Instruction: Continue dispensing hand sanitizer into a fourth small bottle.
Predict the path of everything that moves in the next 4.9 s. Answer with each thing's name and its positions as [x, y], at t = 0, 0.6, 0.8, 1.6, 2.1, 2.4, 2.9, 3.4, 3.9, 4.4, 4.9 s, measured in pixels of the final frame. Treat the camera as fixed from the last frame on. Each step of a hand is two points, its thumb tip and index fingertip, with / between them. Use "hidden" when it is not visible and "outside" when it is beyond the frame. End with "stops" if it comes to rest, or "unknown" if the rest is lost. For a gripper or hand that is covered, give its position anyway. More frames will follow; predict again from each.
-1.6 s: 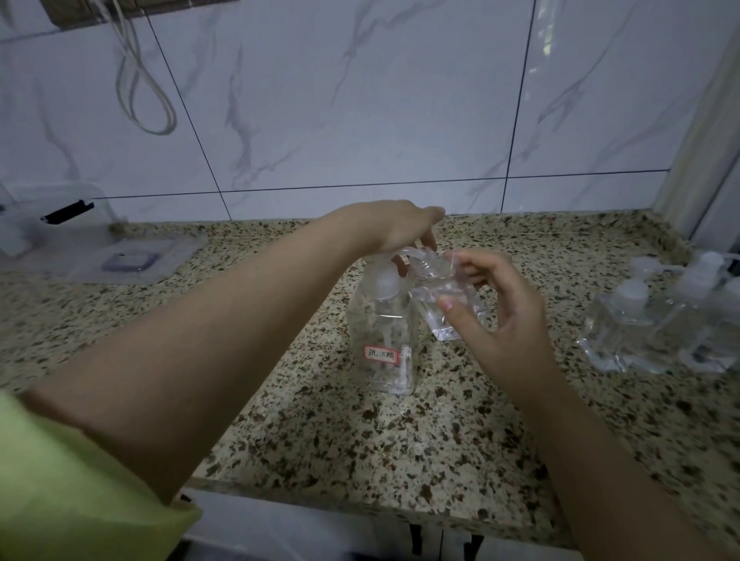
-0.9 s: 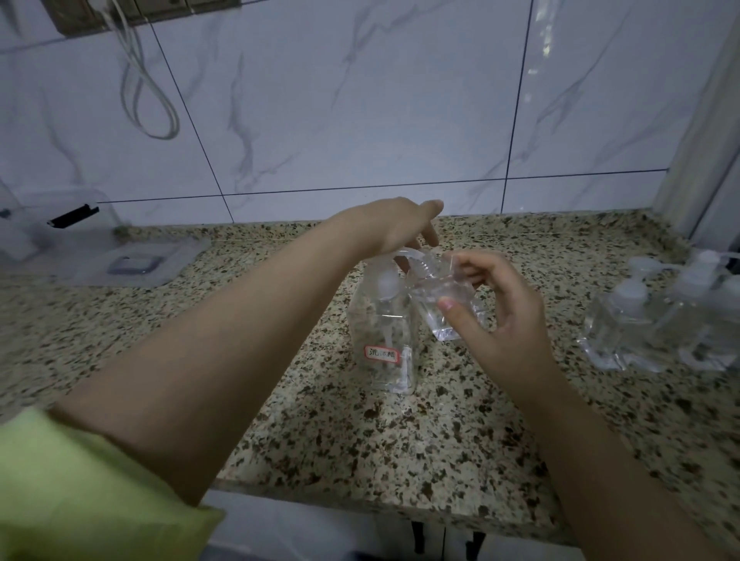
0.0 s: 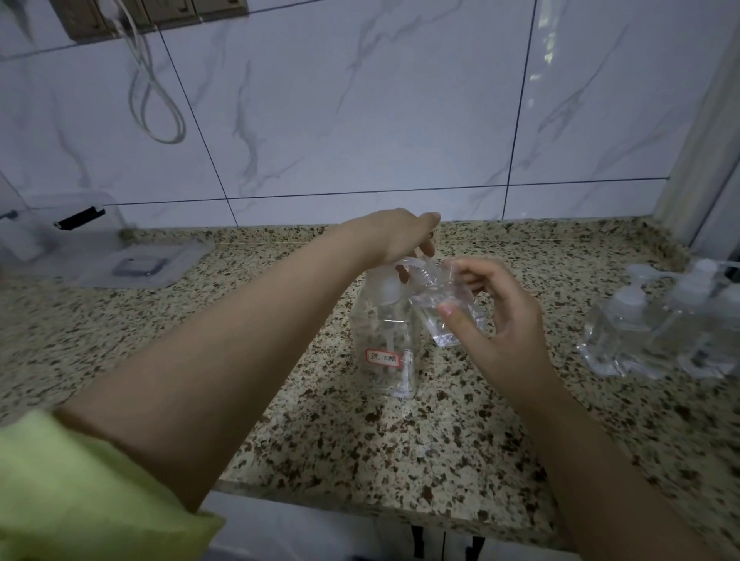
left hand: [437, 207]/[435, 255] [441, 200]/[438, 247] [436, 207]/[436, 253] [438, 207]/[432, 256] [438, 213]/[431, 257] [434, 212]/[431, 256] [443, 212]/[435, 254] [436, 211]/[432, 252] [433, 204]/[426, 232] stops

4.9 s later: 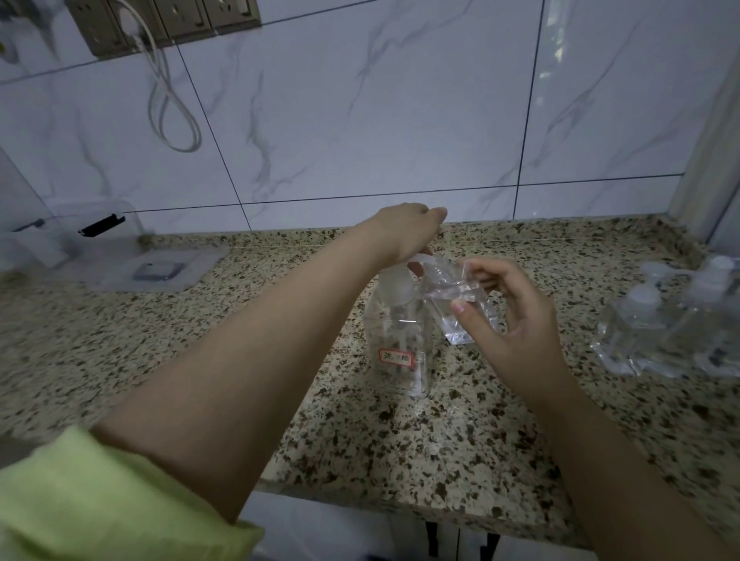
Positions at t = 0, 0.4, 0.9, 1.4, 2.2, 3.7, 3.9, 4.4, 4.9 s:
left hand: [444, 204]/[439, 229] [445, 212]/[442, 248] [448, 209]/[442, 257] [446, 208]/[441, 257] [447, 209]/[440, 256] [444, 200]/[444, 245] [446, 206]/[444, 251] [447, 211]/[441, 257] [446, 199]/[443, 245]

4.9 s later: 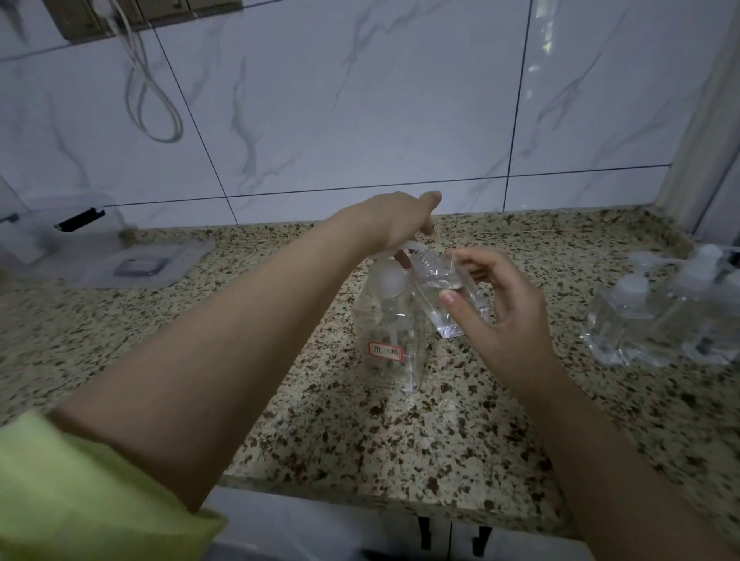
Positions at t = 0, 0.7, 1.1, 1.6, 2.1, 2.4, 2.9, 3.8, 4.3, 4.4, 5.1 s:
left hand: [436, 189]/[433, 237] [444, 198]/[434, 242] [439, 201]/[434, 246] [439, 200]/[433, 243] [440, 201]/[436, 245] [440, 195]/[434, 238] [435, 199]/[432, 243] [438, 200]/[433, 240] [440, 201]/[434, 243] [435, 201]/[433, 243] [436, 208]/[428, 242]

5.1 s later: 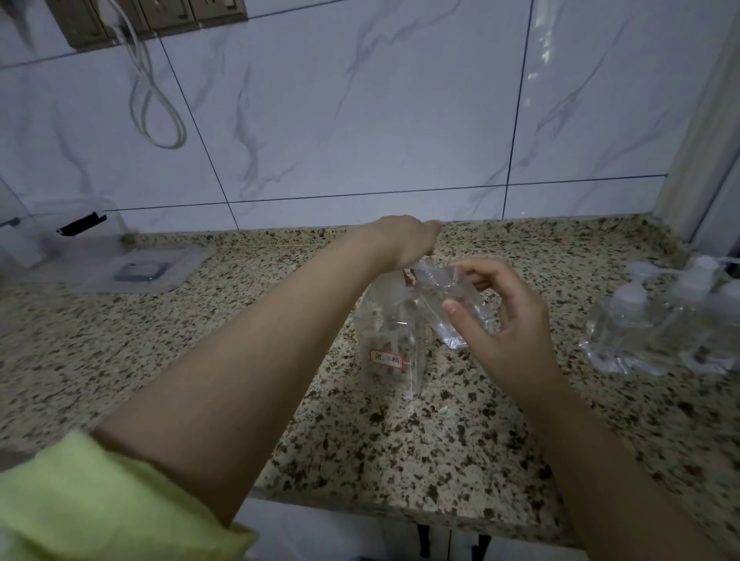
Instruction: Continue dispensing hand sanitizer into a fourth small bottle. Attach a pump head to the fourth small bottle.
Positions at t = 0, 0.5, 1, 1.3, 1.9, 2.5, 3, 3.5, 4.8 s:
small clear plastic bottle: [452, 304] [453, 306] [455, 301] [455, 292] [496, 305] [553, 347] [582, 401] [587, 397] [576, 393]
small white pump head: hidden hidden hidden outside outside outside outside outside [736, 376]
left hand: [436, 217]/[428, 250] [431, 216]/[421, 241] [425, 190]/[422, 228] [421, 164]/[435, 207] [430, 187]/[428, 197] [521, 200]/[552, 178] [592, 431]/[558, 347] [625, 428]/[581, 390] [609, 420]/[568, 363]
right hand: [448, 300]/[452, 270] [449, 301]/[453, 271] [451, 298]/[459, 268] [451, 292]/[463, 264] [491, 312]/[511, 279] [552, 350]/[581, 325] [575, 406]/[619, 387] outside [712, 399]/[732, 380]

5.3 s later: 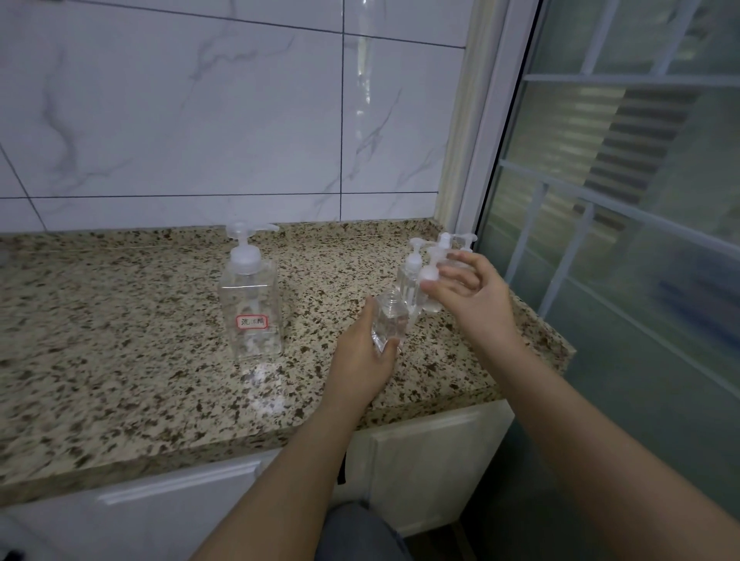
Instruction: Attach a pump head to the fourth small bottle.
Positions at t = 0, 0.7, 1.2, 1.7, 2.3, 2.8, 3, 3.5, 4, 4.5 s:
small clear plastic bottle: [390, 322] [390, 321] [389, 323] [388, 324] [391, 322] [390, 322] [388, 320] [383, 315] [382, 315] [373, 308]
small white pump head: [430, 270] [420, 244] [394, 273] [395, 286] [395, 289] [397, 286] [392, 285] [389, 283] [387, 284] [374, 279]
left hand: [398, 335]/[377, 289] [396, 335]/[370, 290] [396, 334]/[372, 290] [397, 334]/[384, 293] [399, 330]/[378, 290] [399, 331]/[381, 292] [395, 331]/[376, 294] [393, 328]/[370, 304] [389, 331]/[370, 306] [379, 323]/[367, 301]
right hand: [422, 285]/[445, 255] [411, 261]/[435, 230] [389, 288]/[406, 243] [374, 297]/[402, 251] [416, 298]/[414, 270] [375, 297]/[396, 287] [370, 296]/[384, 283] [362, 293]/[388, 285] [366, 296]/[384, 278] [397, 303]/[403, 278]

